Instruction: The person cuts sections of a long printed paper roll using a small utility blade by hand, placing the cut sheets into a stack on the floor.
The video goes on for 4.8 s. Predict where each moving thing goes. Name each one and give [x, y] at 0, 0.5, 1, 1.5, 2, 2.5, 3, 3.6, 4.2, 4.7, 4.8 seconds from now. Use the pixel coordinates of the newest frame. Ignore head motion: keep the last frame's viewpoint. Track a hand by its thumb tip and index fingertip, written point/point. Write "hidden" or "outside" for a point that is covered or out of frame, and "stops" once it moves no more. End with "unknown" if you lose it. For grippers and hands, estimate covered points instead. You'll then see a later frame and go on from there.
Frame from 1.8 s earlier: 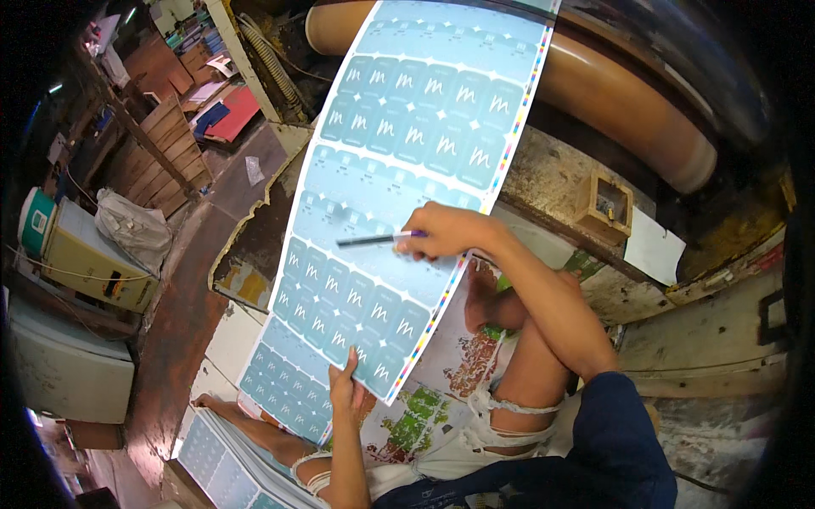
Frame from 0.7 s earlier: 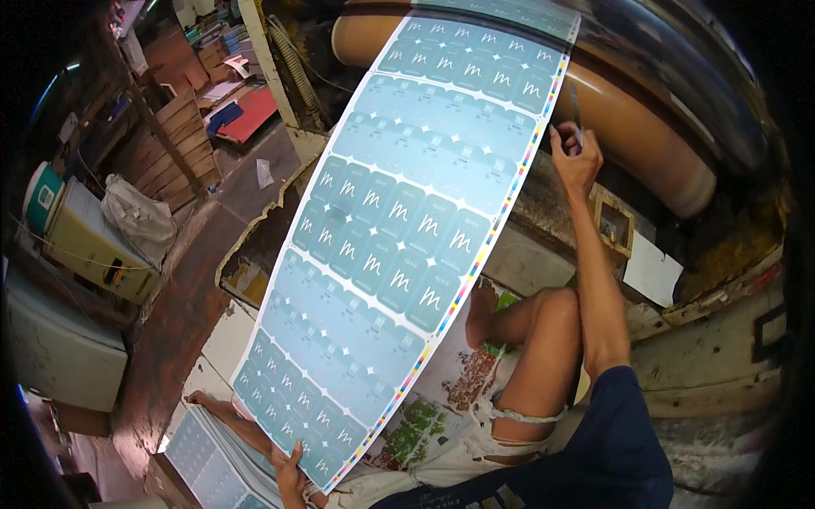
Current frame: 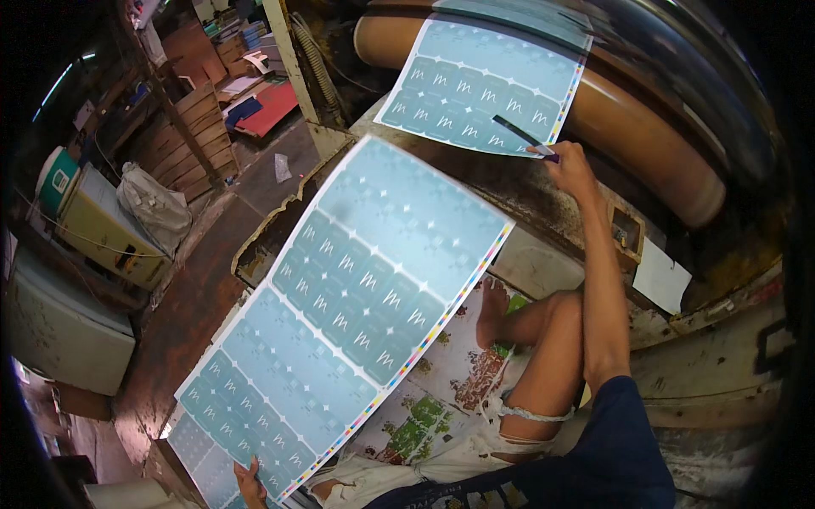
purple-handled utility knife: [535, 144] [459, 218] [429, 256] [373, 337] [377, 290] [561, 180] [580, 147] [579, 132] [543, 93] [455, 214] [416, 217]
teal printed paper sheet: [341, 318] [284, 348] [304, 338] [240, 405] [240, 405] [240, 405] [240, 405] hidden hidden hidden hidden
teal printed paper sheet: [484, 87] [429, 167] [426, 218] [383, 270] [391, 241] [390, 239] [391, 248] [373, 265] [301, 330] [301, 351] [280, 351]
teal printed paper sheet: hidden hidden hidden hidden hidden hidden [516, 61] [516, 61] [508, 54] [445, 173] [413, 177]
left hand: [257, 459]/[241, 444] [216, 433]/[203, 422] [263, 419]/[218, 408] [329, 345]/[357, 344] [334, 362]/[332, 350] [312, 393]/[306, 380] [295, 422]/[291, 408] [267, 458]/[259, 442] [218, 466]/[203, 451] [233, 423]/[223, 412] [227, 421]/[213, 411]
right hand: [550, 162]/[533, 146] [465, 243]/[473, 233] [441, 275]/[459, 260] [408, 347]/[420, 338] [390, 313]/[408, 311] [563, 171]/[558, 165] [579, 136]/[574, 136] [579, 135]/[582, 115] [557, 113]/[551, 97] [479, 227]/[465, 212] [452, 229]/[441, 215]

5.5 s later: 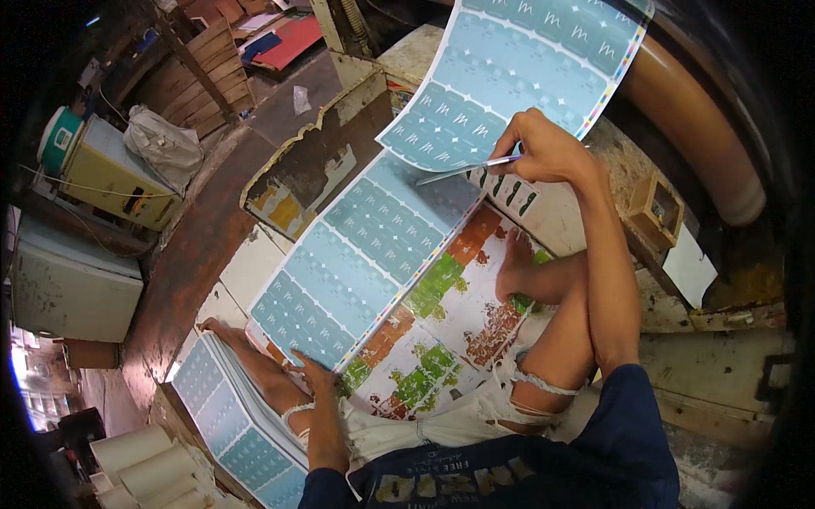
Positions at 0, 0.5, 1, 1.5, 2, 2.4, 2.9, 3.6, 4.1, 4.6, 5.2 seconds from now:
purple-handled utility knife: [474, 167] [440, 255] [436, 228] [620, 128] [626, 125] [612, 54] [600, 69] [541, 120] [488, 173] [401, 189] [530, 66]
teal printed paper sheet: [363, 252] [332, 286] [332, 286] [332, 286] hidden hidden hidden hidden hidden hidden hidden
teal printed paper sheet: [516, 76] [528, 92] [499, 103] [355, 253] [345, 260] [356, 256] [339, 286] [394, 247] [433, 219] stops
teal printed paper sheet: hidden hidden hidden [532, 7] [532, 7] [534, 7] [531, 18] [531, 66] [522, 85] [473, 111] [441, 148]
left hand: [335, 368]/[289, 355] [378, 331]/[349, 311] [395, 283]/[386, 269] [275, 370]/[264, 351] [261, 389]/[248, 370] [281, 403]/[263, 387] [276, 377]/[262, 366] [390, 304]/[360, 283] [416, 295]/[395, 259] [391, 216]/[400, 211] [351, 295]/[340, 282]
right hand: [502, 168]/[493, 156] [467, 233]/[459, 229] [464, 236]/[461, 233] [625, 116]/[617, 109] [601, 119]/[613, 111] [635, 79]/[611, 55] [615, 106]/[596, 80] [551, 142]/[542, 132] [511, 188]/[519, 181] [424, 205]/[438, 198] [526, 78]/[525, 83]

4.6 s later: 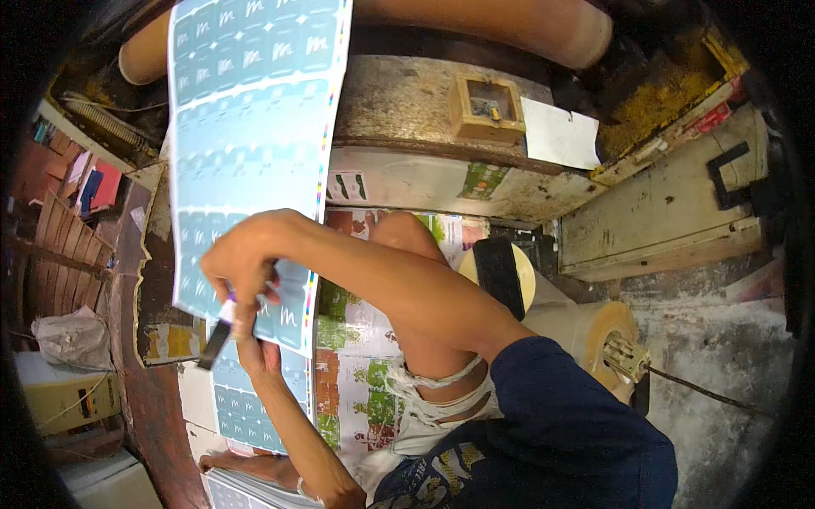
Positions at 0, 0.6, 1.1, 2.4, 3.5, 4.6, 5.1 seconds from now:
purple-handled utility knife: [225, 324] [271, 85] [435, 35] [381, 55] [307, 183] [365, 406] [418, 361]
teal printed paper sheet: [252, 159] [253, 201] [272, 212] [286, 290] [261, 317] [257, 409] hidden
teal printed paper sheet: hidden hidden outside outside [263, 138] [266, 454] [286, 265]
left hand: [247, 312]/[252, 297] [267, 398]/[254, 386] [294, 420]/[281, 412] [313, 480]/[299, 477] [261, 430]/[256, 429] [315, 418]/[278, 426] [311, 483]/[283, 477]
right hand: [251, 325]/[260, 303] [272, 105]/[277, 107] [432, 25]/[425, 24] [415, 53]/[382, 35] [329, 198]/[347, 174] [386, 407]/[354, 402] [453, 356]/[408, 342]

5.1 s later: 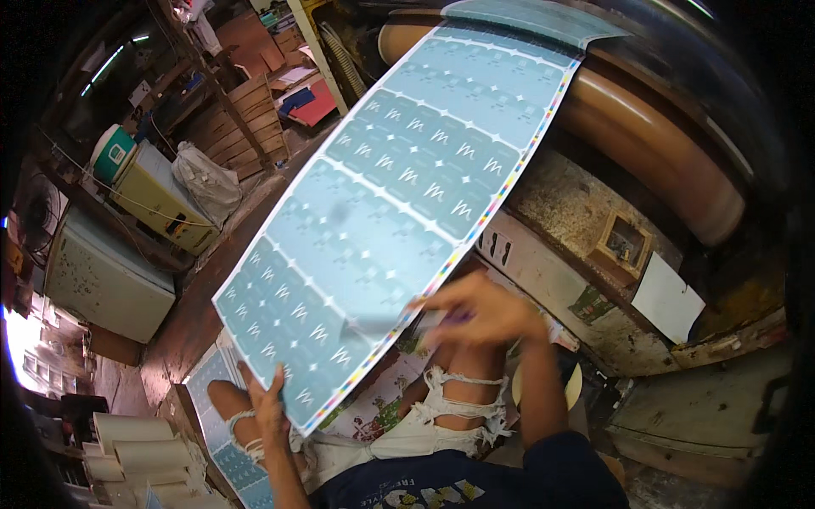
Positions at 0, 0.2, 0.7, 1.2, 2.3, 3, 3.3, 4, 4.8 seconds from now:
purple-handled utility knife: [414, 322] [587, 161] [564, 150] [578, 128] [404, 198] [409, 295] [375, 337] [360, 318] [344, 339]
teal printed paper sheet: [388, 216] [400, 216] [402, 217] [408, 220] [296, 325] [278, 328] [254, 330] stops
teal printed paper sheet: hidden [526, 60] [526, 60] [537, 58] [303, 171] [326, 188] [324, 191] [240, 220] [264, 189]
left hand: [283, 369]/[272, 354] [264, 370]/[251, 355] [249, 381]/[238, 366] [265, 388]/[257, 373] [283, 368]/[271, 361] [299, 383]/[284, 373] [304, 472]/[296, 477] [295, 366]/[293, 371] [278, 412]/[284, 411]
right hand: [436, 336]/[419, 310] [586, 152]/[574, 150] [567, 140]/[561, 140] [592, 121]/[573, 99] [428, 225]/[411, 202] [414, 308]/[397, 281] [392, 345]/[372, 320] [366, 331]/[354, 313] [359, 350]/[339, 323]

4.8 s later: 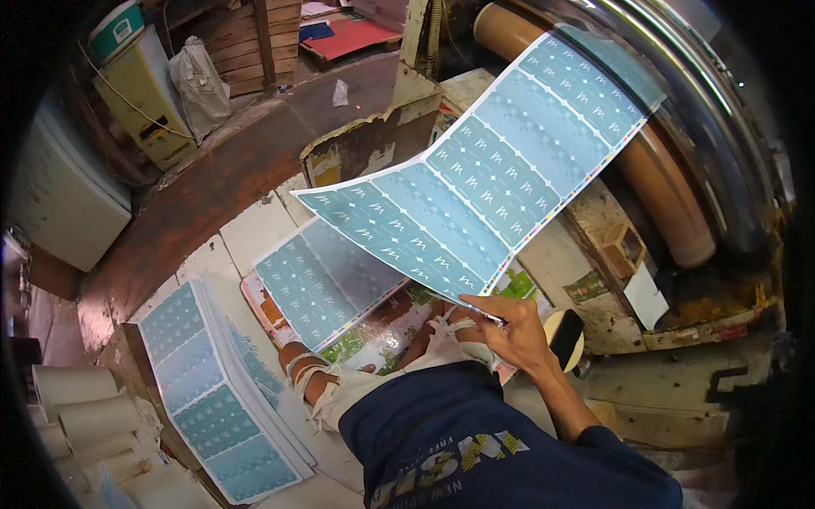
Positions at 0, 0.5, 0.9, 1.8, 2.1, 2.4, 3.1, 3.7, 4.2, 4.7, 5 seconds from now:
purple-handled utility knife: [471, 309] [437, 316] [366, 381] [546, 225] [553, 226] [570, 192] [520, 262] [445, 325] [608, 179] [584, 164] [569, 161]
teal printed paper sheet: [484, 185] [465, 195] [450, 210] [367, 258] [357, 283] [345, 300] [342, 264] [327, 256] hidden hidden hidden
teal printed paper sheet: [592, 79] [592, 79] [592, 79] [592, 79] [592, 79] [611, 96] [513, 144] [553, 114] [463, 196] [425, 219] [353, 248]
teal printed paper sheet: hidden hidden hidden hidden hidden hidden hidden [604, 63] [604, 63] [562, 105] [537, 95]
left hand: [302, 374]/[301, 372] [313, 425]/[315, 415] [315, 430]/[317, 416] [255, 419]/[241, 408] [244, 428]/[230, 417] [230, 441]/[218, 431] [278, 330]/[266, 322] [386, 271]/[398, 262] [313, 347]/[299, 330] [297, 370]/[284, 355] [253, 375]/[241, 367]
right hand: [483, 318]/[469, 296] [468, 322]/[450, 305] [408, 372]/[388, 358] [546, 220]/[540, 220] [552, 225]/[562, 207] [575, 203]/[569, 183] [527, 268]/[517, 246] [463, 323]/[447, 304] [612, 170]/[604, 170] [594, 175]/[595, 149] [576, 168]/[564, 154]

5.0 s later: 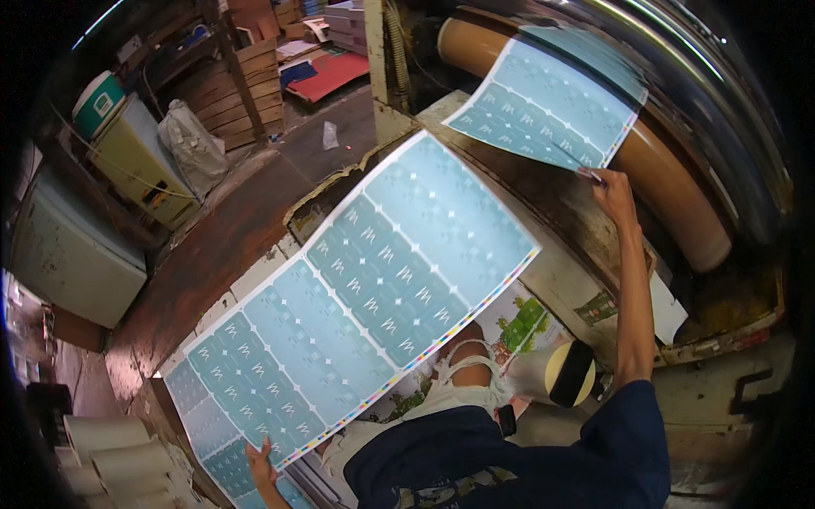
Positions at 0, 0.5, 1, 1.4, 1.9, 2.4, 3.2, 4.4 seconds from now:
purple-handled utility knife: [590, 177] [568, 218] [545, 264] [522, 288] [489, 309] [477, 330] [509, 266] [597, 168]
teal printed paper sheet: [357, 305] [359, 303] [380, 286] [369, 293] [350, 307] [350, 307] hidden hidden
teal printed paper sheet: [548, 104] [526, 136] [508, 175] [504, 182] [511, 173] [522, 158] [479, 189] [428, 259]
teal printed paper sheet: hidden hidden hidden hidden hidden hidden [594, 60] [587, 90]
left hand: [267, 438]/[255, 428] [291, 394]/[281, 386] [327, 383]/[291, 365] [339, 394]/[304, 366] [358, 370]/[313, 351] [356, 355]/[325, 346] [348, 336]/[328, 321] [306, 415]/[288, 401]
right hand: [598, 185]/[584, 169] [575, 226]/[561, 199] [550, 272]/[534, 242] [538, 299]/[522, 268] [518, 325]/[498, 285] [516, 339]/[491, 301] [535, 276]/[525, 280] [616, 181]/[602, 162]

